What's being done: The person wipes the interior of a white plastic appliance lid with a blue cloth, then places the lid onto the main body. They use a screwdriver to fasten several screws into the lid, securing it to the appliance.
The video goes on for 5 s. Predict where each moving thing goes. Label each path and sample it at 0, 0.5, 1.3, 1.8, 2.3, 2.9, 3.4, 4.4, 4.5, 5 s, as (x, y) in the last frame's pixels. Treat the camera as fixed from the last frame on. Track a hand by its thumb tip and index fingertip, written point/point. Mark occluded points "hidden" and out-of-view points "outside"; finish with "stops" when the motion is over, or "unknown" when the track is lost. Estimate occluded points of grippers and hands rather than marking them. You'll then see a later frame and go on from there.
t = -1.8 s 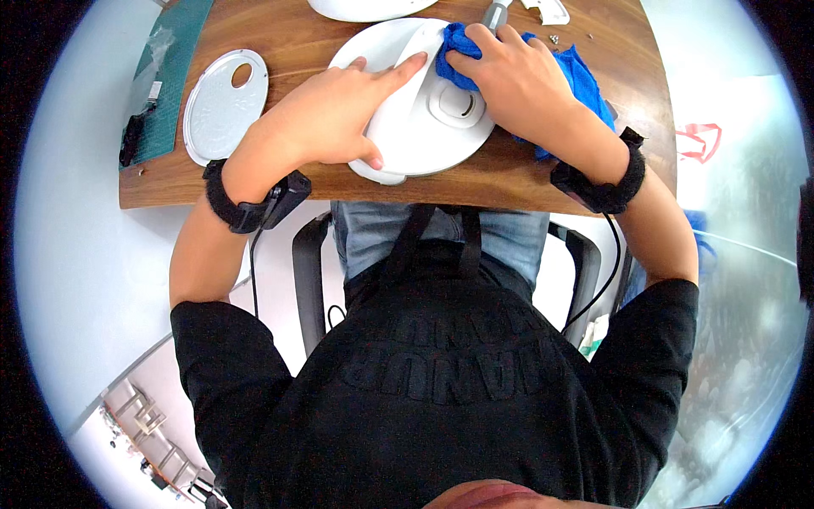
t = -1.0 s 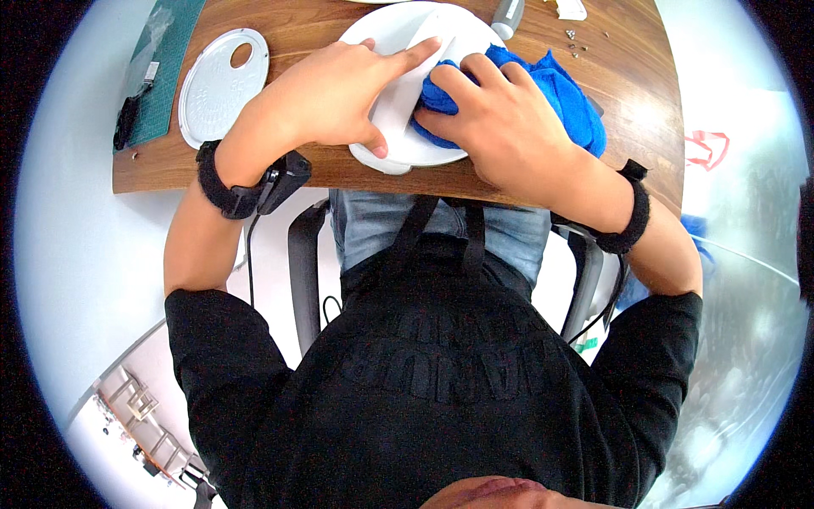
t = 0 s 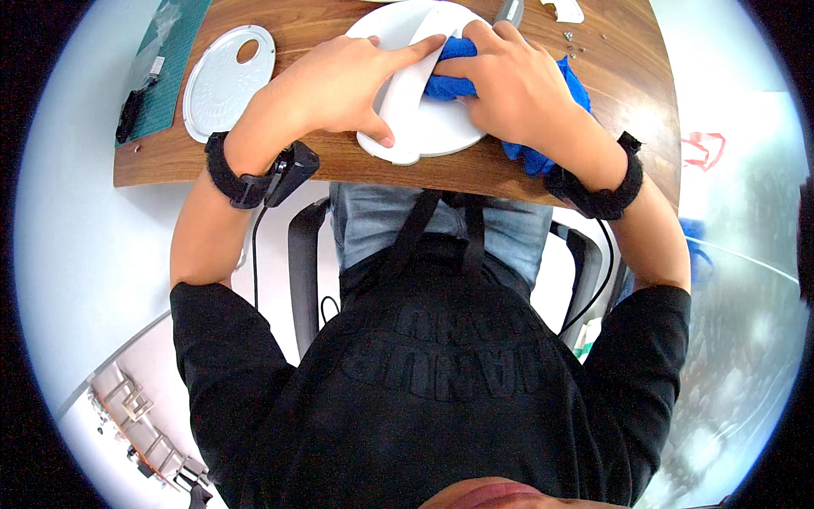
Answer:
blue cloth: (515, 92) (525, 87) (525, 114) (515, 89) (538, 104) (515, 107) (525, 99) (519, 116) (519, 118) (525, 122)
left hand: (373, 133)/(445, 35) (378, 134)/(445, 37) (379, 135)/(446, 40) (380, 133)/(440, 38) (382, 137)/(439, 39) (383, 144)/(438, 41) (383, 143)/(434, 42) (389, 136)/(439, 38) (390, 137)/(439, 38) (402, 146)/(444, 38)
right hand: (470, 90)/(444, 70) (481, 65)/(452, 44) (519, 128)/(481, 114) (476, 84)/(447, 66) (526, 82)/(492, 48) (494, 79)/(458, 52) (503, 55)/(480, 34) (482, 148)/(435, 123) (488, 148)/(451, 129) (472, 153)/(451, 138)

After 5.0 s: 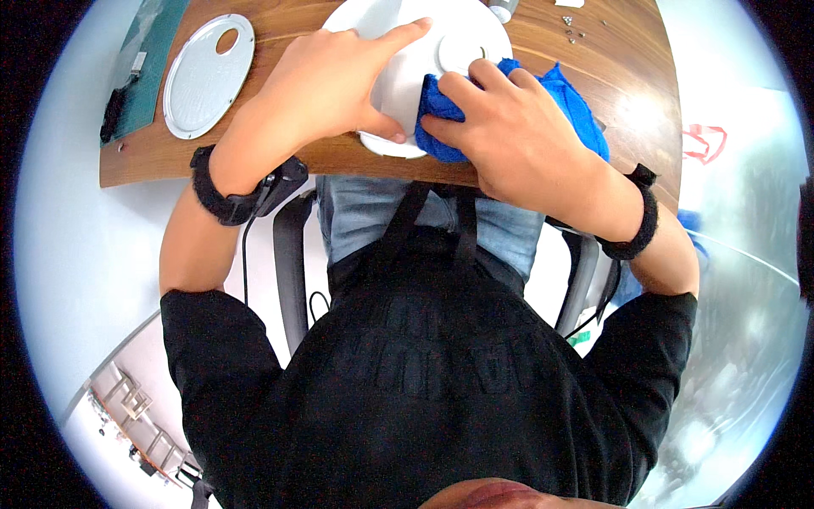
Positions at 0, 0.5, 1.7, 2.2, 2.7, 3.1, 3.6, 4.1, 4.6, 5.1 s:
white plastic appliance lid: (413, 71) (413, 67) (412, 66) (429, 70) (432, 76) (428, 81) stops
blue cloth: (521, 109) (546, 95) (527, 78) (539, 81) (545, 108) (557, 99) (561, 79) (577, 114) (573, 103) (580, 107)
left hand: (388, 135)/(434, 20) (378, 146)/(430, 28) (369, 138)/(428, 34) (391, 97)/(431, 28) (396, 96)/(426, 34) (398, 80)/(412, 31) (390, 82)/(383, 48) (388, 79)/(435, 44) (384, 78)/(430, 41) (381, 75)/(429, 42)
right hand: (463, 142)/(441, 127) (553, 94)/(509, 65) (480, 116)/(458, 107) (508, 130)/(470, 109) (514, 163)/(481, 142) (541, 128)/(505, 104) (542, 69)/(506, 43) (557, 135)/(525, 99) (561, 100)/(526, 72) (561, 102)/(528, 76)

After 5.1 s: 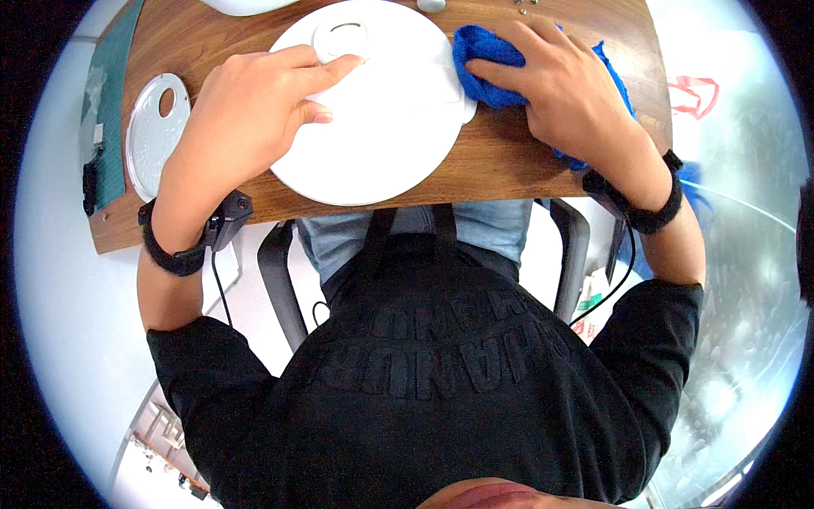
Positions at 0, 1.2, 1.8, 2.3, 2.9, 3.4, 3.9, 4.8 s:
white plastic appliance lid: (362, 102) (374, 99) (385, 105) (373, 107) (378, 104) (381, 105) stops
blue cloth: (541, 87) (543, 89) (561, 50) (506, 97) (510, 80) (514, 87) (497, 125) (518, 103)
left hand: (312, 105)/(353, 55) (333, 115)/(367, 45) (303, 176)/(385, 65) (307, 164)/(389, 58) (320, 157)/(398, 51) (319, 159)/(395, 54) (319, 165)/(394, 54) (323, 160)/(394, 54)
right hand: (518, 85)/(474, 63) (517, 96)/(476, 72) (485, 53)/(491, 47) (427, 154)/(401, 139) (446, 111)/(432, 98) (482, 102)/(454, 88) (457, 182)/(436, 168) (483, 138)/(452, 119)

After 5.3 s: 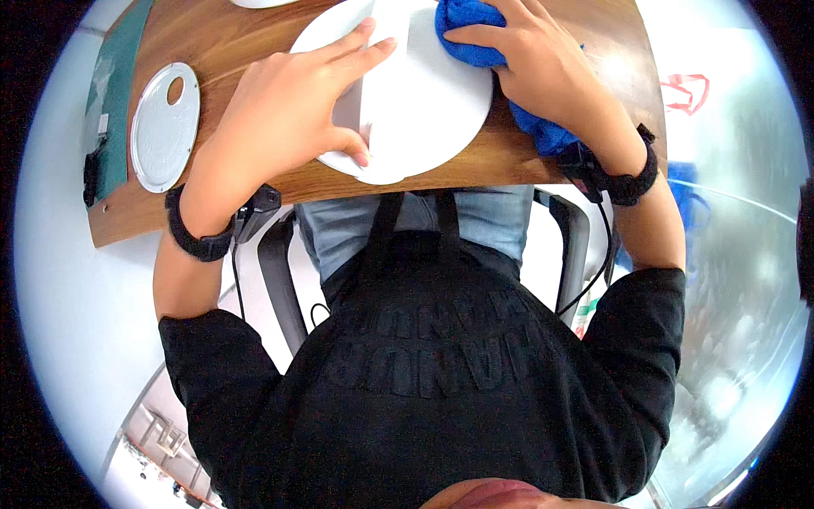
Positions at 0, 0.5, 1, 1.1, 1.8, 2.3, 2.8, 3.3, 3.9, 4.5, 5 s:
white plastic appliance lid: (389, 87) (388, 89) (390, 87) (388, 87) (359, 84) (341, 86) (332, 86) (326, 91) (316, 92) stops
blue cloth: (511, 70) (501, 120) (521, 98) (538, 91) (523, 91) (510, 95) (499, 59) (472, 71) (466, 103) (463, 86) (466, 86)
left hand: (338, 152)/(393, 42) (336, 149)/(395, 40) (334, 125)/(394, 35) (335, 124)/(393, 34) (328, 121)/(359, 43) (318, 133)/(372, 31) (302, 136)/(313, 21) (269, 138)/(269, 29) (324, 113)/(266, 31) (322, 117)/(267, 27) (308, 126)/(261, 47)
right hand: (498, 63)/(459, 38) (464, 191)/(439, 180) (504, 159)/(483, 148) (522, 139)/(497, 127) (494, 137)/(473, 131) (474, 139)/(447, 135) (482, 54)/(448, 20) (433, 79)/(383, 54) (430, 118)/(379, 103) (428, 103)/(375, 97) (413, 101)/(367, 82)

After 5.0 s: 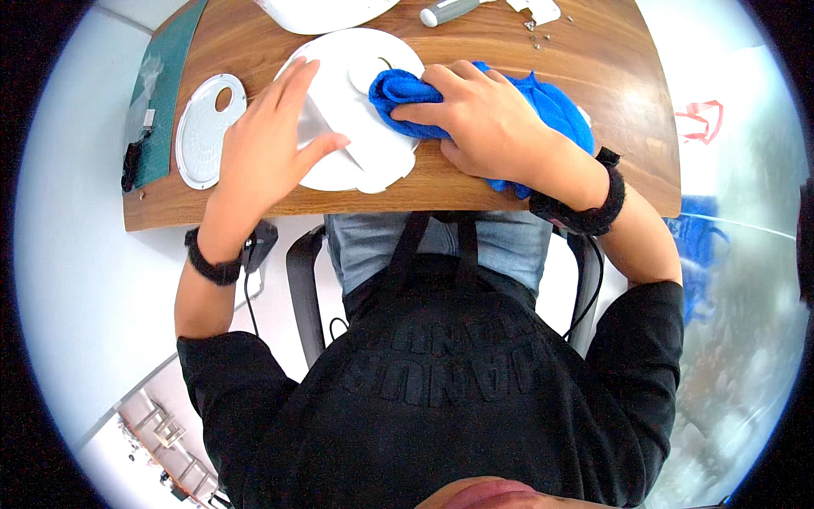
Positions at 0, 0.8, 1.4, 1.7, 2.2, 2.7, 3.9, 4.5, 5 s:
white plastic appliance lid: (350, 111) (342, 139) (351, 92) (377, 78) (396, 69) (390, 73) (370, 102) stops
blue cloth: (486, 117) (436, 115) (469, 111) (512, 148) (517, 142) (520, 115) (440, 87) (456, 80) (460, 85)
left hand: (344, 145)/(305, 70) (333, 211)/(347, 173) (266, 167)/(268, 154) (311, 146)/(314, 126) (382, 137)/(383, 98) (369, 128)/(377, 97) (321, 149)/(327, 99) (330, 171)/(310, 150) (333, 175)/(310, 153)
right hand: (438, 130)/(398, 110) (366, 159)/(340, 102) (400, 69)/(379, 14) (420, 60)/(400, 14) (433, 42)/(427, 21) (460, 27)/outside (442, 93)/(393, 71) (438, 110)/(395, 96) (445, 108)/(398, 94)

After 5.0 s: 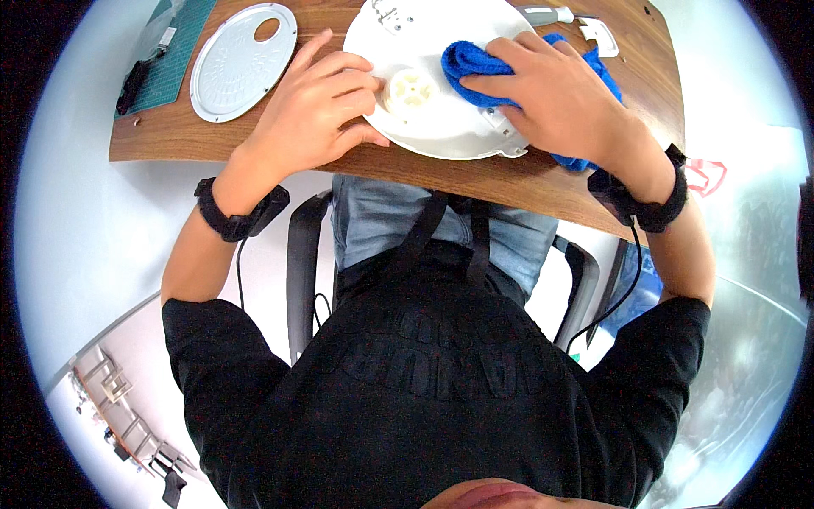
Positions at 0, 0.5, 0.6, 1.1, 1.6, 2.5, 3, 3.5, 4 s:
blue cloth: (532, 89) (517, 86) (515, 89) (538, 61) (494, 48) (525, 31) (531, 17) (555, 19) (575, 32)
left hand: (376, 140)/(360, 110) (374, 140)/(374, 105) (380, 137)/(404, 92) (374, 113)/(435, 110) (383, 121)/(428, 115) (391, 122)/(430, 114) (389, 115)/(429, 109) (389, 118)/(430, 112) (385, 117)/(435, 110)
right hand: (510, 105)/(470, 78) (535, 122)/(500, 62) (535, 117)/(494, 62) (555, 72)/(507, 34) (483, 53)/(437, 33) (473, 36)/(451, 17) (468, 30)/(463, 17) (462, 34)/(454, 16) (475, 37)/(466, 20)

